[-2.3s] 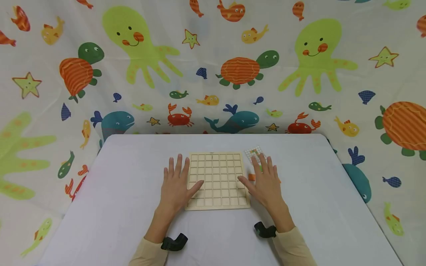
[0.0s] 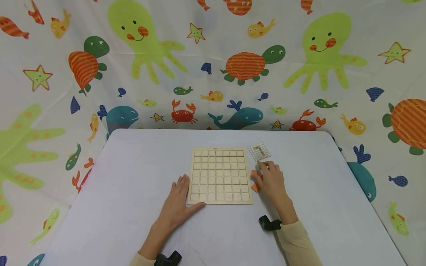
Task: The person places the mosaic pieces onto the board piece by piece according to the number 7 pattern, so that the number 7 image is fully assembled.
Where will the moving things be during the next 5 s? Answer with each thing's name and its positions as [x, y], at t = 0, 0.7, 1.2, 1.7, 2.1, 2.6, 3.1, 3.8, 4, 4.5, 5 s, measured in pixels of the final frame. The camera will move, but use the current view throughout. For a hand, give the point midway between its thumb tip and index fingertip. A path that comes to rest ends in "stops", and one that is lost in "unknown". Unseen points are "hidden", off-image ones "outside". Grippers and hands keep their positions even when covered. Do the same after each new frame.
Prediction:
orange square mosaic tile: [254, 173] [254, 173] [255, 174] [253, 173] [251, 169] [242, 164] [233, 162] [221, 160] [218, 160] [214, 159] [213, 159]
right hand: [252, 170] [251, 175] [251, 176] [250, 175] [247, 170] [238, 164] [230, 161] [218, 159] [215, 158] [211, 158] [209, 157]

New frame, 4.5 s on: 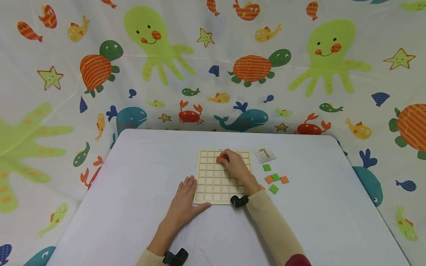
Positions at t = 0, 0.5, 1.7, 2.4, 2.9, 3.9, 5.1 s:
right hand: [216, 159] [215, 157] [214, 161] [215, 158] [218, 157] [223, 158] [231, 159]

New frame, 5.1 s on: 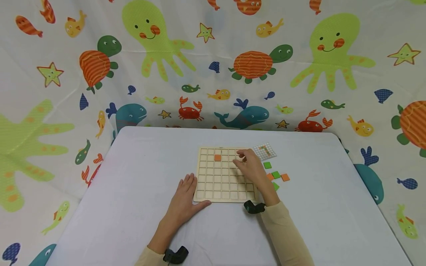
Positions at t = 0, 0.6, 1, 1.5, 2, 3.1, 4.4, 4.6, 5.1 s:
right hand: [231, 157] [237, 157] [242, 157] [249, 156] [255, 156] [264, 163] [263, 166] [263, 166] [263, 160]

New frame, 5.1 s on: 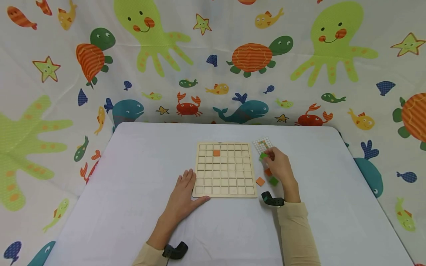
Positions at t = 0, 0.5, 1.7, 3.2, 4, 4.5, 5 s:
green square mosaic tile: [263, 156] [257, 154] [239, 149] [224, 152] stops
right hand: [262, 156] [256, 152] [237, 147] [222, 150] stops

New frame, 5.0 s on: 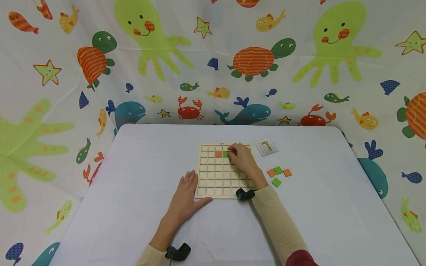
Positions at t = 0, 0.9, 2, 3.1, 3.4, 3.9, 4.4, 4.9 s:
right hand: [224, 152] [231, 153] [242, 156] [256, 163] [257, 166] [256, 174] [256, 180] [257, 181]

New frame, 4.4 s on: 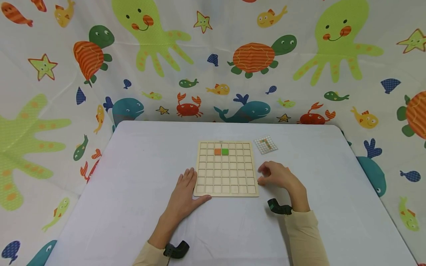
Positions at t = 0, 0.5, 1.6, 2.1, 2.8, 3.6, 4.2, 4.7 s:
orange square mosaic tile: [262, 180] [261, 178] [262, 173] [261, 169] [260, 164] [256, 161] [250, 156] [243, 154]
right hand: [256, 178] [257, 178] [257, 174] [257, 169] [256, 165] [252, 161] [246, 156] [239, 153]

